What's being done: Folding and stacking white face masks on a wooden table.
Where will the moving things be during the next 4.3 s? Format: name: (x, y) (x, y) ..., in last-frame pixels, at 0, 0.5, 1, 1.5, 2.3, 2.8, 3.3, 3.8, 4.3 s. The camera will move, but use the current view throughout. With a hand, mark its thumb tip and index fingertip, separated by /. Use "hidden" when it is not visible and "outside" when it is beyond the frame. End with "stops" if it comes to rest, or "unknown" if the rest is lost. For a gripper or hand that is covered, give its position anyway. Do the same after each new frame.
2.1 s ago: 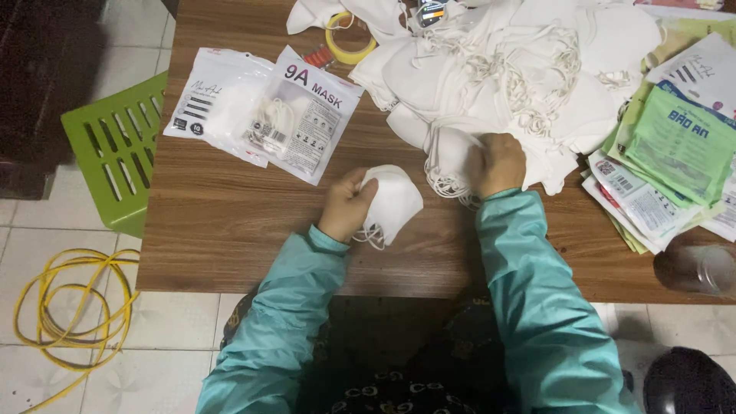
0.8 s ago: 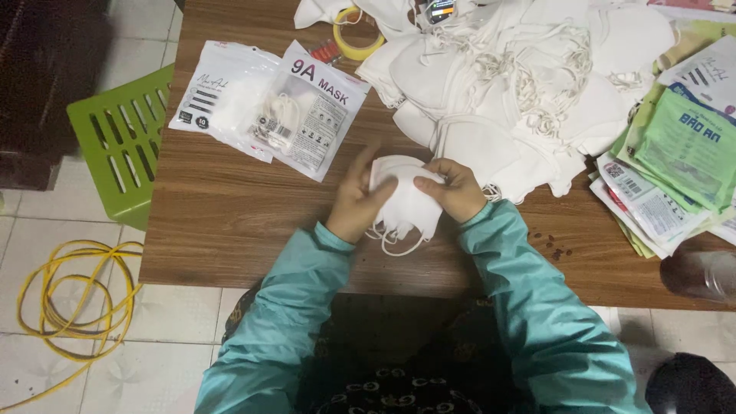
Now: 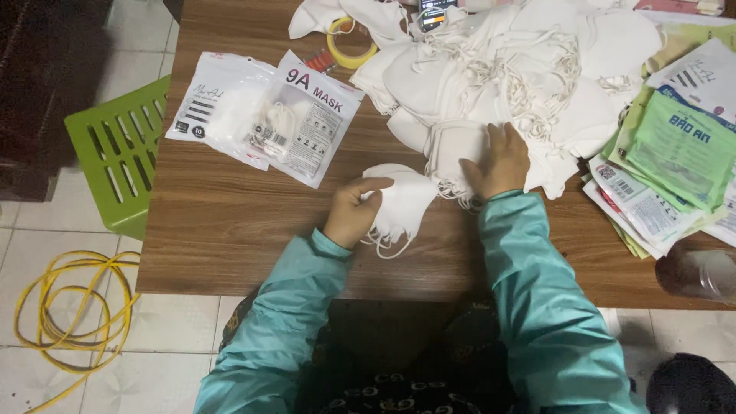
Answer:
stack of white face masks: (399, 202) (398, 202) (395, 199) (391, 197) (392, 202) (397, 202) (395, 201) (386, 194) (395, 198)
white face mask: (458, 152) (458, 152) (458, 152) (457, 156) (399, 205) hidden hidden hidden hidden
white face mask: hidden hidden hidden hidden hidden (458, 156) (458, 159) (452, 156) (407, 202)
left hand: (379, 192)/(392, 183) (380, 193)/(393, 182) (377, 191)/(389, 182) (379, 188)/(386, 177) (384, 179)/(389, 177) (381, 183)/(383, 181) (377, 177)/(382, 178) (370, 172)/(375, 173) (375, 172)/(381, 174)
right hand: (464, 162)/(488, 126) (465, 166)/(493, 123) (464, 168)/(487, 125) (468, 161)/(479, 132) (414, 180)/(417, 169) (464, 169)/(484, 130) (470, 166)/(481, 138) (472, 146)/(474, 143) (417, 184)/(423, 174)

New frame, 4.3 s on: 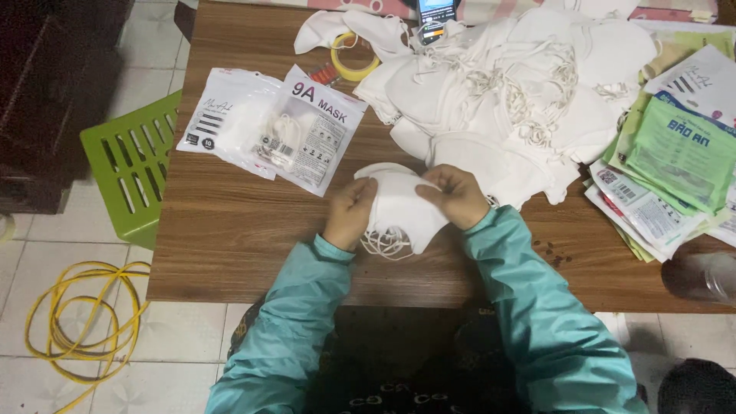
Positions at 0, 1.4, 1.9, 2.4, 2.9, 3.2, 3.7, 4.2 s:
white face mask: hidden (455, 162) (454, 166) (409, 201) hidden hidden hidden hidden
right hand: (417, 189)/(421, 180) (468, 177)/(479, 143) (471, 160)/(474, 153) (423, 184)/(426, 177) (436, 174)/(439, 164) (468, 179)/(482, 149) (473, 167)/(477, 157) (484, 147)/(493, 137)

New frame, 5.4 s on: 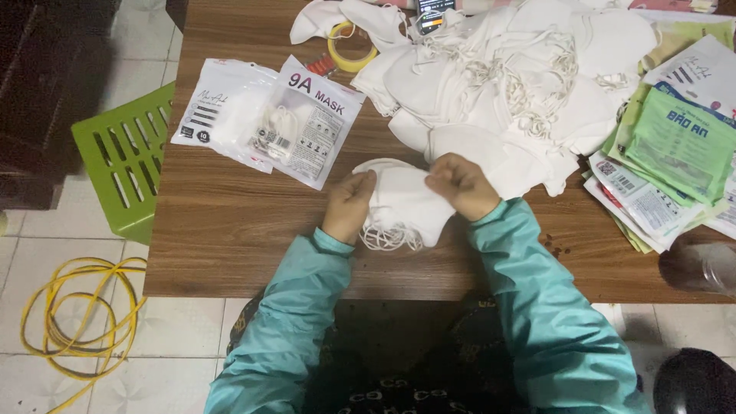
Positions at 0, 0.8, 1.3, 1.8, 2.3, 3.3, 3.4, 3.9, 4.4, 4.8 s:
stack of white face masks: (398, 200) (408, 213) (389, 202) (395, 195) (396, 195) (395, 197) (395, 197) (393, 199) (399, 202) (405, 212)
white face mask: hidden (457, 156) (453, 149) (408, 186) (403, 188) hidden hidden hidden hidden hidden
white face mask: hidden hidden hidden hidden hidden (457, 154) (457, 154) (456, 146) (407, 196) hidden
left hand: (374, 172)/(383, 181) (391, 182)/(398, 185) (366, 172)/(373, 175) (363, 160)/(375, 163) (366, 164)/(377, 166) (371, 174)/(371, 162) (371, 174)/(369, 161) (368, 181)/(381, 172) (379, 175)/(382, 173) (388, 182)/(389, 183)
right hand: (427, 177)/(430, 171) (469, 168)/(491, 132) (476, 142)/(483, 136) (429, 166)/(432, 161) (425, 168)/(432, 154) (462, 161)/(479, 135) (467, 170)/(489, 132) (478, 142)/(483, 137) (429, 175)/(431, 169) (466, 158)/(482, 131)

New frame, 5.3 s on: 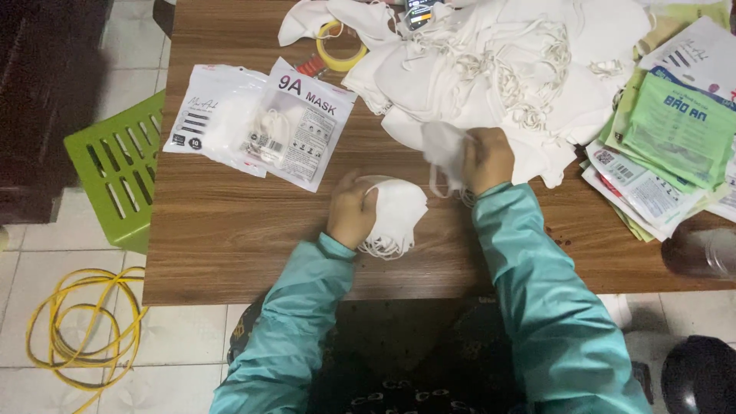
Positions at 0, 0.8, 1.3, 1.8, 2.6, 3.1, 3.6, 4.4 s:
white face mask: (446, 151) (401, 198) hidden hidden hidden hidden hidden hidden
white face mask: hidden hidden (495, 161) (492, 161) (461, 164) (411, 214) hidden hidden
left hand: (375, 187)/(376, 182) (371, 175)/(379, 168) (371, 177)/(377, 169) (371, 180)/(378, 172) (368, 178)/(376, 172) (385, 182)/(396, 177) stops
right hand: (465, 140)/(469, 133) (412, 174)/(415, 169) (495, 170)/(509, 145) (494, 171)/(515, 143) (476, 148)/(481, 137) (414, 192)/(414, 180) (493, 167)/(506, 143) (495, 172)/(511, 148)

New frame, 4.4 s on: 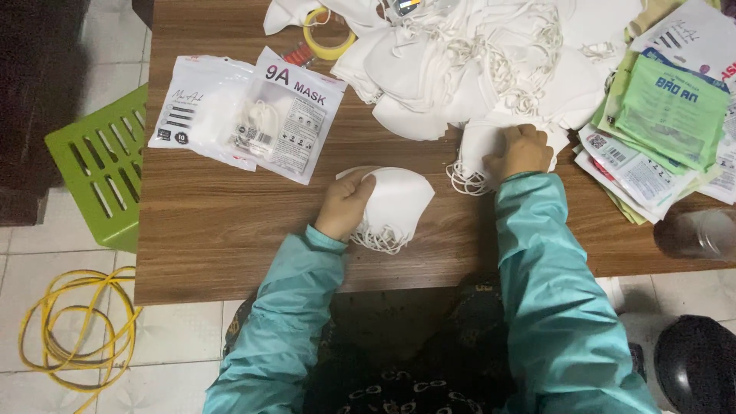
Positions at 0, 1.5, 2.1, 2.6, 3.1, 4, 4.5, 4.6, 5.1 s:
white face mask: (483, 147) (462, 153) (399, 202) (399, 202) (399, 204) (404, 201) hidden hidden hidden
left hand: (374, 172)/(383, 167) (372, 172)/(381, 167) (375, 171)/(383, 167) (386, 176)/(387, 169) (372, 169)/(383, 173) (384, 193)/(394, 181) stops
right hand: (488, 161)/(505, 136) (464, 156)/(478, 139) (397, 205)/(402, 184) (397, 206)/(401, 186) (398, 197)/(401, 183) (403, 180)/(409, 175) (486, 160)/(508, 123) (485, 159)/(508, 122) (486, 160)/(503, 135)

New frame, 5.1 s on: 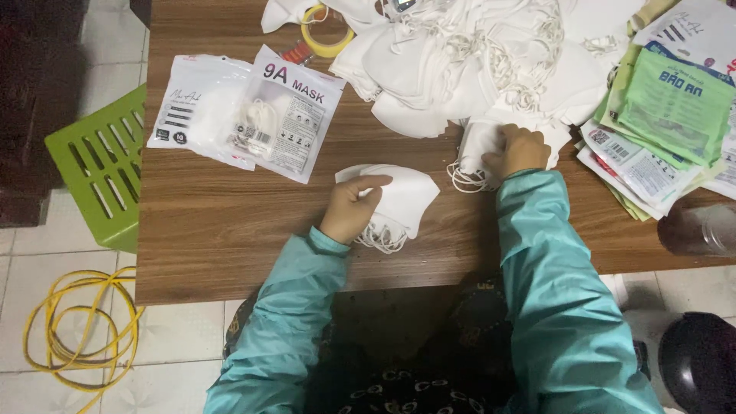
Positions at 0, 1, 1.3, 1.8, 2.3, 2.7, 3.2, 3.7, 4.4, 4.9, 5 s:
stack of white face masks: (398, 201) (387, 205) (393, 204) (386, 204) (384, 198) (378, 198) (392, 205) (380, 208) (418, 177) (475, 139) (476, 140)
white face mask: (483, 146) (419, 190) (402, 199) hidden hidden hidden hidden hidden hidden hidden hidden
white face mask: hidden hidden hidden (483, 146) (480, 139) (426, 174) (402, 195) (330, 153) (332, 164) (380, 223) (391, 223)
left hand: (379, 190)/(391, 181) (384, 178)/(389, 181) (382, 179)/(385, 178) (377, 181)/(376, 180) (358, 167)/(360, 158) (358, 163)/(370, 162) (374, 167)/(387, 173) (291, 144)/(298, 143) (293, 149)/(302, 142) (354, 204)/(360, 197) (366, 207)/(372, 200)
right hand: (487, 158)/(504, 132) (424, 180)/(421, 169) (406, 182)/(407, 174) (485, 160)/(508, 125) (498, 128)/(502, 119) (436, 156)/(439, 135) (408, 175)/(408, 157) (384, 189)/(396, 161) (417, 174)/(429, 135) (477, 145)/(493, 110) (477, 147)/(491, 113)

